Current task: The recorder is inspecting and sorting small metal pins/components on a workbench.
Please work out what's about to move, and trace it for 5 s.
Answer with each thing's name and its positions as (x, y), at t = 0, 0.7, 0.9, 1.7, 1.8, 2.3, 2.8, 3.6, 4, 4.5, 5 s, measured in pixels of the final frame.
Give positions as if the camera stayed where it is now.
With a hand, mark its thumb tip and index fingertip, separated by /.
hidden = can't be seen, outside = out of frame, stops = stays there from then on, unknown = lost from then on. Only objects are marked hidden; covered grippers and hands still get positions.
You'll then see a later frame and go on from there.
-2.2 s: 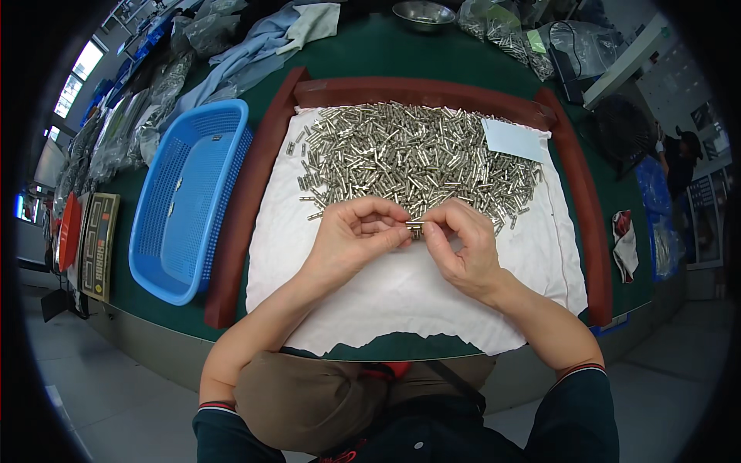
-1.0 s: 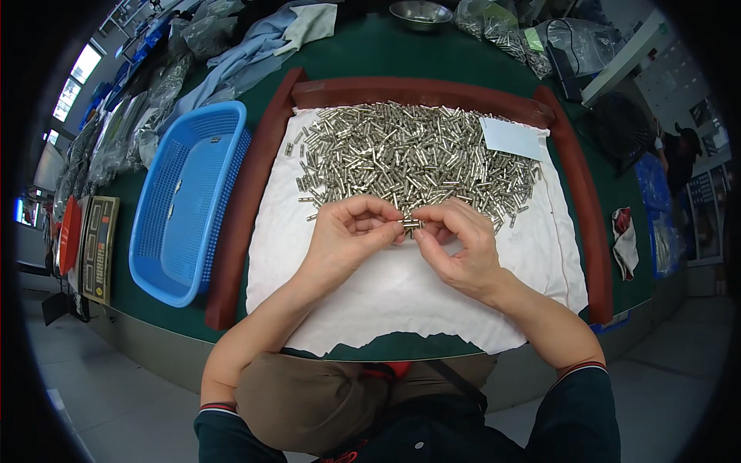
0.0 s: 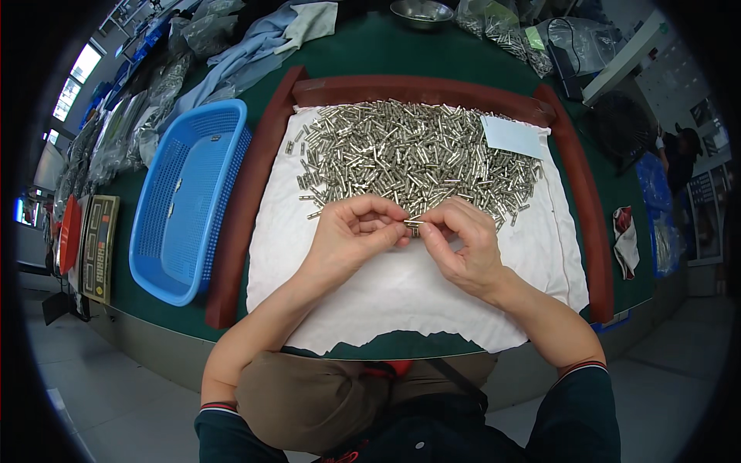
small silver metal pin: (412, 223) (412, 222) (413, 222) (415, 225) (416, 226) (414, 228) (416, 223) (270, 178) (171, 242) (190, 247) (190, 247)
left hand: (396, 228)/(399, 217) (396, 228)/(401, 216) (397, 228)/(402, 217) (398, 230)/(401, 221) (399, 233)/(402, 223) (398, 233)/(401, 223) (397, 229)/(401, 220) (245, 199)/(243, 190) (148, 250)/(139, 230) (293, 186)/(299, 177) (298, 191)/(299, 183)

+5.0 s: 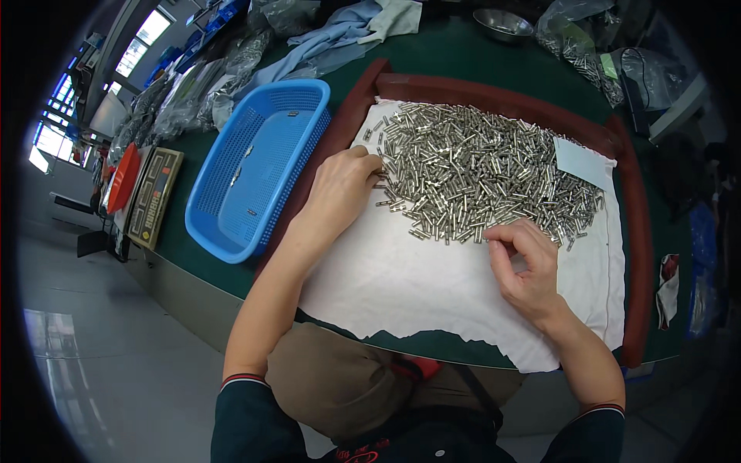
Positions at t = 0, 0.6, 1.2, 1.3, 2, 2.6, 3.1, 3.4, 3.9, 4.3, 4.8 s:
small bunch of silver metal pins: hidden hidden (489, 226) (486, 225) (495, 230) (501, 226) (496, 230) (493, 234) (487, 242) stops
left hand: (370, 179)/(372, 171) (375, 171)/(374, 163) (483, 228)/(487, 233) (481, 229)/(487, 234) (471, 227)/(482, 231) (470, 226)/(482, 228) (475, 232)/(482, 231) (476, 237)/(479, 235) (476, 239)/(479, 245) (476, 241)/(480, 243) (477, 249)/(487, 247)
right hand: (493, 241)/(489, 237) (488, 240)/(484, 237) (483, 243)/(494, 217) (483, 243)/(492, 220) (489, 241)/(496, 218) (491, 239)/(500, 212) (488, 245)/(495, 216) (484, 247)/(490, 219) (481, 249)/(484, 226) (481, 250)/(484, 227) (475, 253)/(479, 229)

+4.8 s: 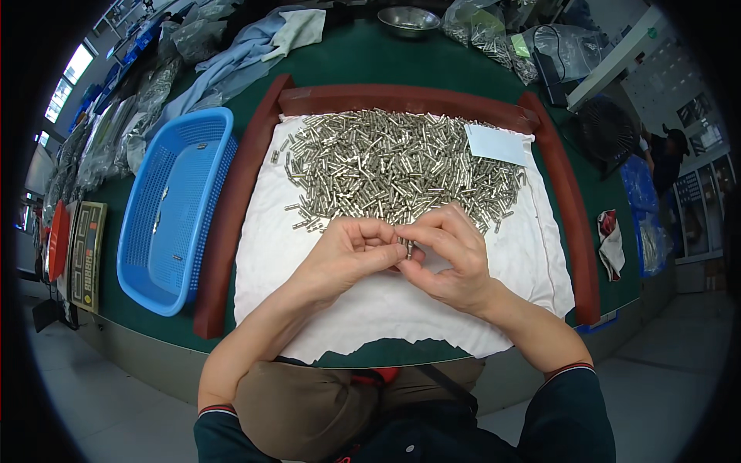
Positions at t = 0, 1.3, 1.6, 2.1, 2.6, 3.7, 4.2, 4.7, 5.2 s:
small bunch of silver metal pins: (409, 248) (413, 235) (426, 229) (474, 196) (416, 244) (409, 250) stops
left hand: (401, 252)/(410, 247) (388, 233)/(397, 219) (348, 202)/(355, 187) (355, 213)/(362, 202) (371, 224)/(379, 221) (405, 251)/(407, 252) (395, 247)/(403, 251) stops
right hand: (400, 255)/(398, 232) (406, 249)/(407, 224) (414, 244)/(415, 214) (493, 195)/(446, 199) (418, 257)/(401, 238) (405, 259)/(398, 237) (406, 255)/(403, 233) (403, 257)/(400, 236) (400, 261)/(397, 237)

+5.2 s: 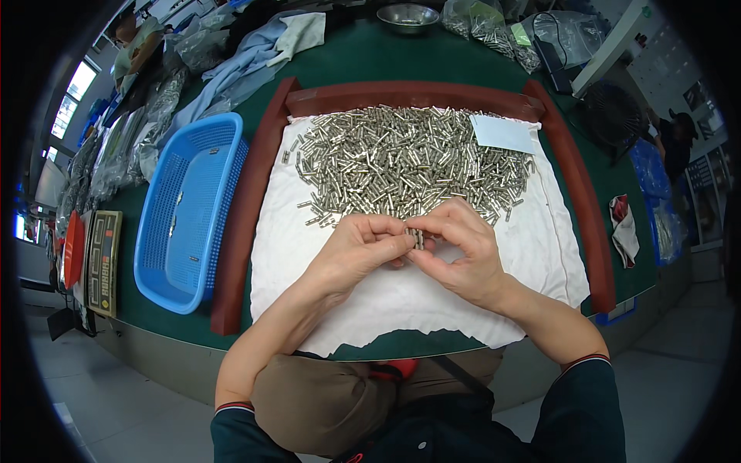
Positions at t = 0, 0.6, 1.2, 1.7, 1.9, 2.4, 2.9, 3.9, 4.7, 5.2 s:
small bunch of silver metal pins: (417, 238) (417, 240) (463, 194) (462, 187) (450, 198) (175, 227) hidden hidden hidden hidden
left hand: (408, 239)/(417, 244) (407, 239)/(414, 247) (365, 204)/(379, 205) (380, 210)/(390, 214) (397, 208)/(407, 211) (399, 195)/(391, 183) (391, 195)/(388, 199) (306, 227)/(306, 219) (332, 216)/(331, 213) (397, 233)/(402, 237)
right hand: (412, 252)/(407, 228) (413, 253)/(407, 228) (475, 193)/(434, 193) (475, 181)/(436, 189) (447, 211)/(429, 193) (181, 230)/(175, 204) (432, 195)/(432, 181) (420, 234)/(423, 229) (422, 226)/(430, 226) (401, 249)/(397, 220)

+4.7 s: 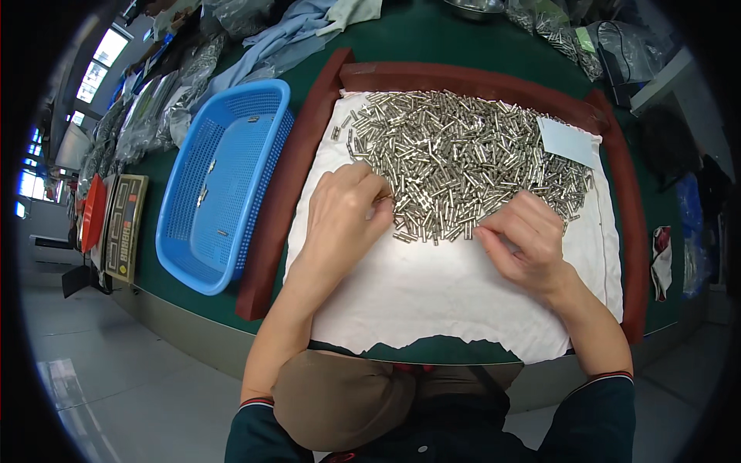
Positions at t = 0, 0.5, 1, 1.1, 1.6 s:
left hand: (382, 207)/(381, 203) (454, 236)/(457, 241) (448, 233)/(453, 236) (450, 237)/(454, 239) (448, 237)/(451, 244)
right hand: (478, 230)/(488, 232) (454, 253)/(458, 223) (456, 247)/(460, 222) (456, 248)/(460, 225) (455, 250)/(454, 224)

